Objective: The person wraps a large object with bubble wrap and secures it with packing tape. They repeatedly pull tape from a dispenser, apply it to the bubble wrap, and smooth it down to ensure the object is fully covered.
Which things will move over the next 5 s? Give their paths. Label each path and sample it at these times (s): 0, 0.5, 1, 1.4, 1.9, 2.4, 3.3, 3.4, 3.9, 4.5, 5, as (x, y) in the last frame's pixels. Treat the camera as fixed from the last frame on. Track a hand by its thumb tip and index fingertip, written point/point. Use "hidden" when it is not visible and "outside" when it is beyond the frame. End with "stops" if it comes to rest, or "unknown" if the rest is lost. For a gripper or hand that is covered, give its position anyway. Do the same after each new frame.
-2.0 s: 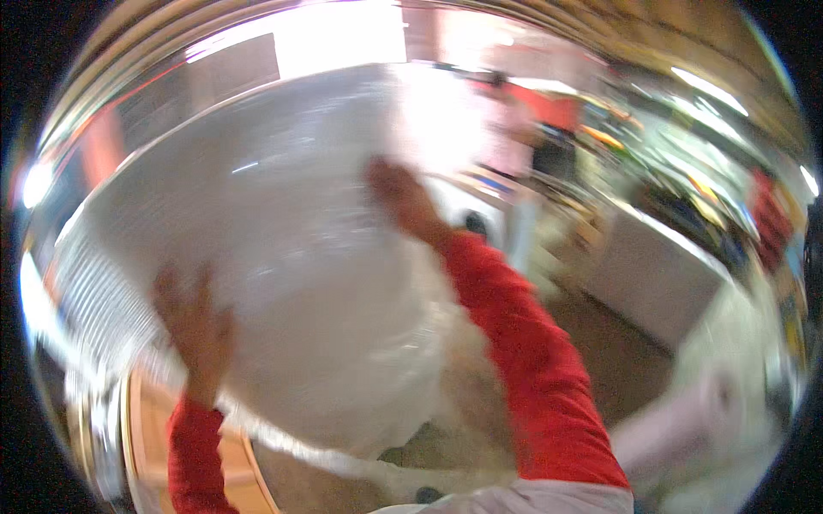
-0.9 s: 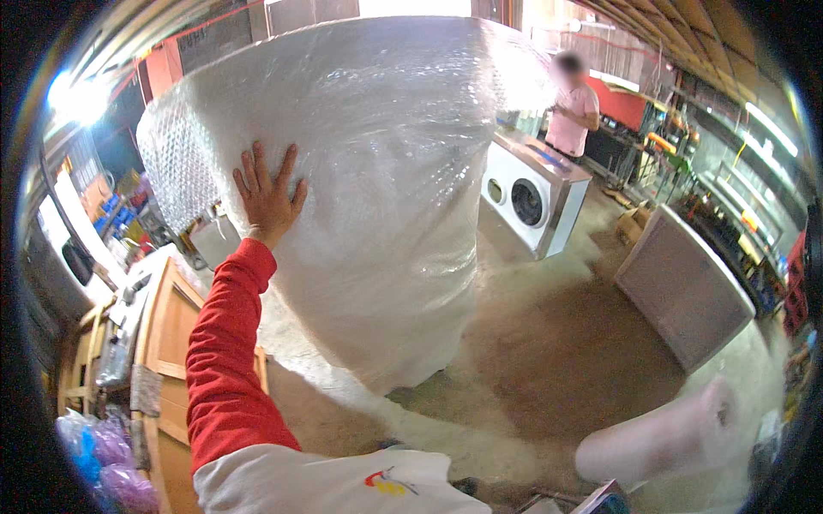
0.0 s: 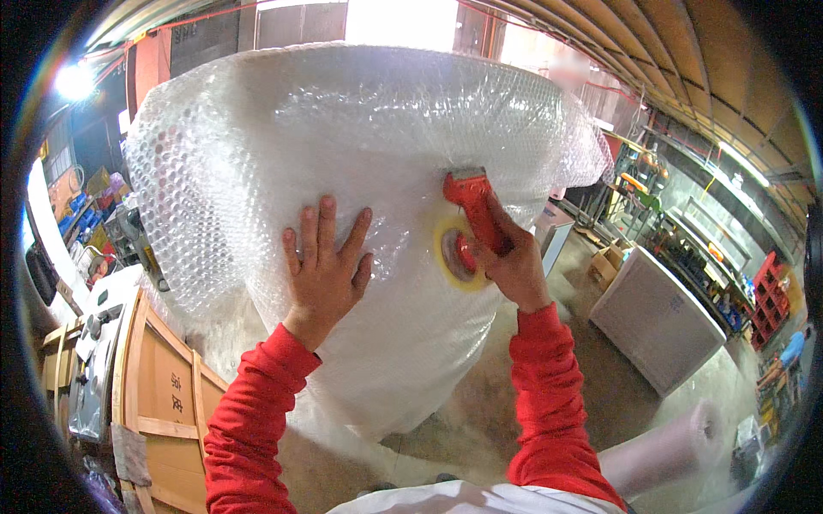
red packing tape dispenser: (472, 225) (481, 284) (478, 363) (453, 385) (462, 362) (451, 272) outside (398, 15) (410, 26) stops
bubble wrap sheet: (360, 167) (360, 167) (360, 167) (360, 167) (360, 167) (360, 167) (360, 167) (360, 167) (360, 167) (369, 166) (363, 149)
left hand: (362, 254)/(364, 214) (450, 231)/(466, 191) (443, 237)/(457, 199) (467, 221)/(483, 174) (452, 319)/(449, 323) (432, 177)/(463, 155) (293, 332)/(325, 278) (208, 291)/(237, 230) (250, 277)/(230, 255) (373, 328)/(387, 311) (332, 230)/(343, 213)
right hand: (471, 240)/(490, 195) (479, 291)/(480, 256) (467, 366)/(469, 343) (452, 404)/(460, 365) (456, 398)/(490, 351) (446, 304)/(468, 250) (443, 25)/outside (415, 32)/outside (359, 216)/(354, 154) (330, 271)/(309, 230) (419, 17)/outside

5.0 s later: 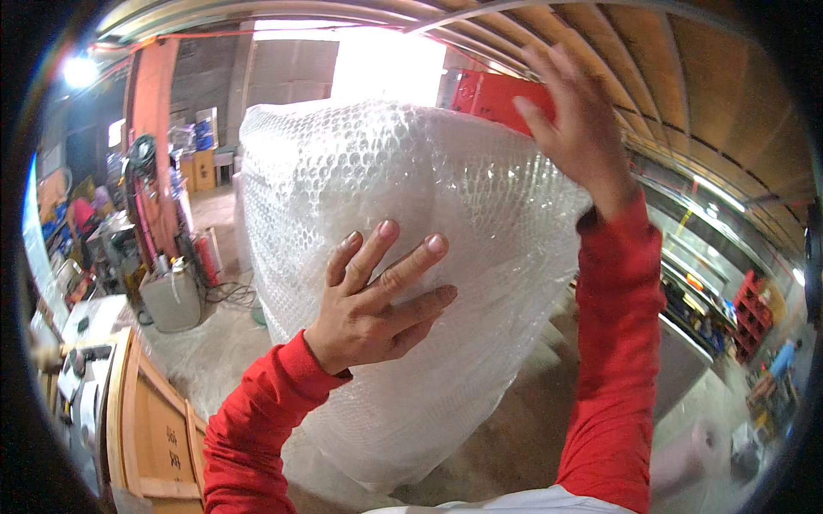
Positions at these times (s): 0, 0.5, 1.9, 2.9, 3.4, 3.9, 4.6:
red packing tape dispenser: (498, 100) (586, 326) (471, 364) (496, 424) (492, 469) (601, 132) (538, 123)
bubble wrap sheet: (405, 212) (416, 206) (422, 216) stops
left hand: (421, 309)/(447, 296) (419, 311)/(445, 301) (414, 325)/(472, 296) (418, 342)/(449, 327) (387, 383)/(404, 353) (562, 402)/(574, 376) (570, 290)/(579, 258)
right hand: (527, 103)/(537, 58) (596, 353)/(643, 294) (473, 391)/(518, 325) (497, 450)/(502, 409) (491, 477)/(502, 460) (608, 143)/(606, 120) (615, 260)/(634, 221)

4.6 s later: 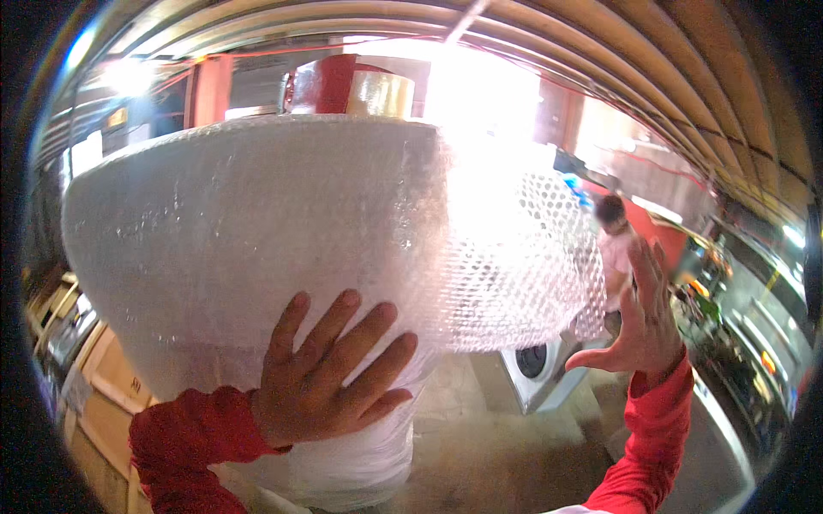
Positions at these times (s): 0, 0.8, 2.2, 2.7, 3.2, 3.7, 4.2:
red packing tape dispenser: (347, 89) (347, 89) (493, 318) (468, 334) (474, 362) (471, 371) (446, 467)
bubble wrap sheet: (321, 231) (272, 255) (244, 258) stops
left hand: (393, 394)/(402, 343) (405, 356)/(398, 315) (415, 388)/(424, 353) (440, 300)/(435, 296) (375, 229)/(388, 198) (428, 381)/(450, 346) (426, 443)/(438, 433)
right hand: (567, 366)/(613, 279) (349, 378)/(331, 351) (460, 349)/(523, 305) (441, 362)/(478, 325) (491, 410)/(477, 340) (481, 416)/(462, 376) (444, 481)/(444, 451)

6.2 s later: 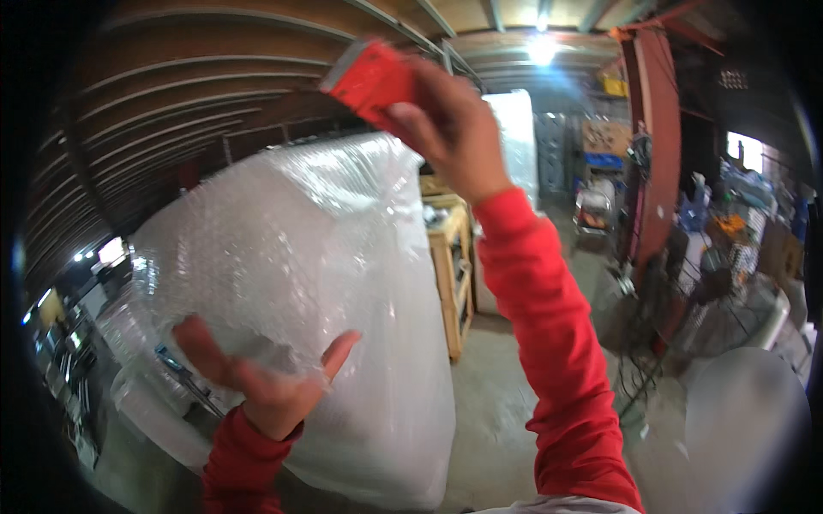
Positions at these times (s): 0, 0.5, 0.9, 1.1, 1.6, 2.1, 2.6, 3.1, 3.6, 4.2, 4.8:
red packing tape dispenser: (375, 85) (283, 126) (283, 126) (283, 126) (283, 126) (351, 64) (384, 251) (373, 237) (375, 285) (403, 283) (393, 292)
bubble wrap sheet: (289, 263) (283, 277) (277, 253) (276, 249) (285, 246) (292, 250) stops
left hand: (328, 348)/(242, 337) (203, 339)/(192, 305) (355, 293)/(342, 265) (360, 293)/(345, 275) (279, 253)/(262, 263) (281, 258)/(265, 263) (289, 212)/(274, 227) (362, 140)/(338, 156) (306, 173)/(308, 152) (304, 226)/(320, 186) (303, 236)/(301, 213)
right hand: (398, 116)/(416, 68) (321, 241)/(289, 127) (357, 165)/(331, 143) (342, 246)/(302, 207) (340, 253)/(322, 233) (354, 73)/(376, 37) (365, 291)/(440, 206) (369, 284)/(416, 183) (391, 314)/(372, 231) (421, 301)/(408, 217) (398, 326)/(416, 232)

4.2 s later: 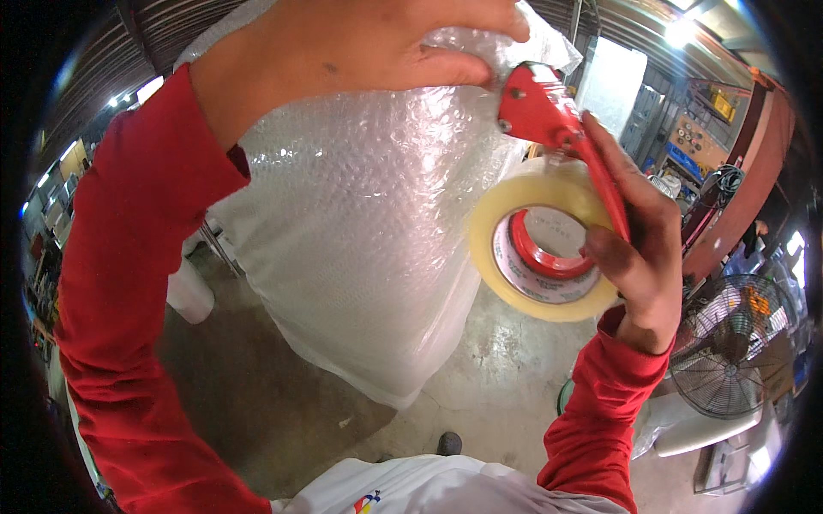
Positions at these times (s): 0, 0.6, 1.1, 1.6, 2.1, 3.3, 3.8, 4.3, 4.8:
red packing tape dispenser: (550, 199) (525, 201) (521, 321) (524, 308) outside outside outside outside outside
bubble wrap sheet: (366, 161) (366, 161) (366, 161) (366, 161) (366, 161) (508, 64) (458, 79) (420, 89) (420, 89)
left hand: (463, 74)/(506, 36) (458, 84)/(468, 55) (457, 229)/(478, 208) (399, 323)/(420, 287) (442, 310)/(421, 300) (553, 59)/(560, 49) (559, 53)/(560, 39) (519, 98)/(520, 67) (515, 98)/(514, 69)
right hand: (598, 242)/(579, 127) (549, 256)/(573, 147) (528, 355)/(510, 279) (547, 321)/(535, 291) (587, 12)/outside (553, 59)/(556, 55) (520, 99)/(527, 83) (554, 131)/(548, 124) outside

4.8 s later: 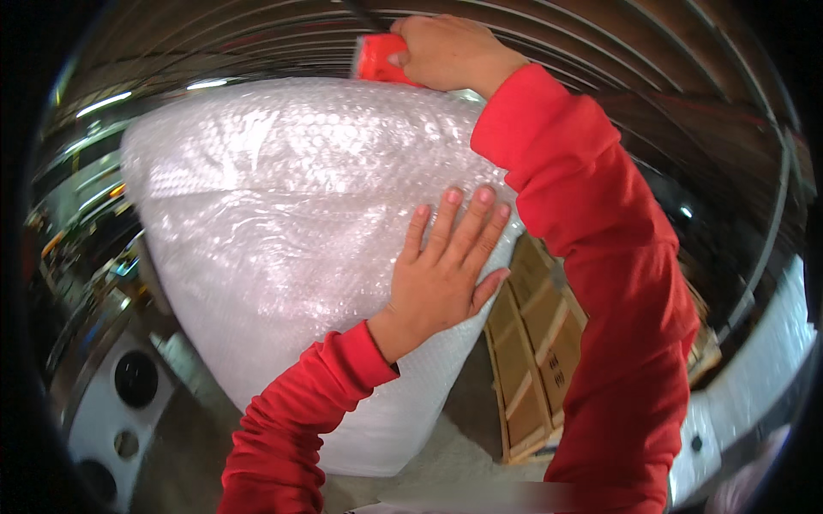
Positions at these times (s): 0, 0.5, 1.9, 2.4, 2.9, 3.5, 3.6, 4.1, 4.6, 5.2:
red packing tape dispenser: (391, 60) (629, 171) (545, 299) (541, 303) (496, 423) (465, 481) (482, 477) (548, 351) (558, 206) hidden
left hand: (499, 271)/(499, 212) (509, 281)/(519, 225) (504, 111)/(519, 71) (482, 260)/(520, 231) (488, 324)/(506, 276) (492, 340)/(497, 302) (505, 312)/(521, 268) (550, 313)/(542, 321) (510, 103)/(491, 89) (459, 232)/(471, 209)
right hand: (402, 51)/(410, 33) (592, 227)/(706, 142) (545, 350)/(560, 275) (544, 344)/(541, 288) (527, 378)/(532, 357) (457, 495)/(471, 480) (473, 489)/(489, 475) (553, 377)/(569, 345) (570, 240)/(557, 188) (530, 286)/(525, 264)

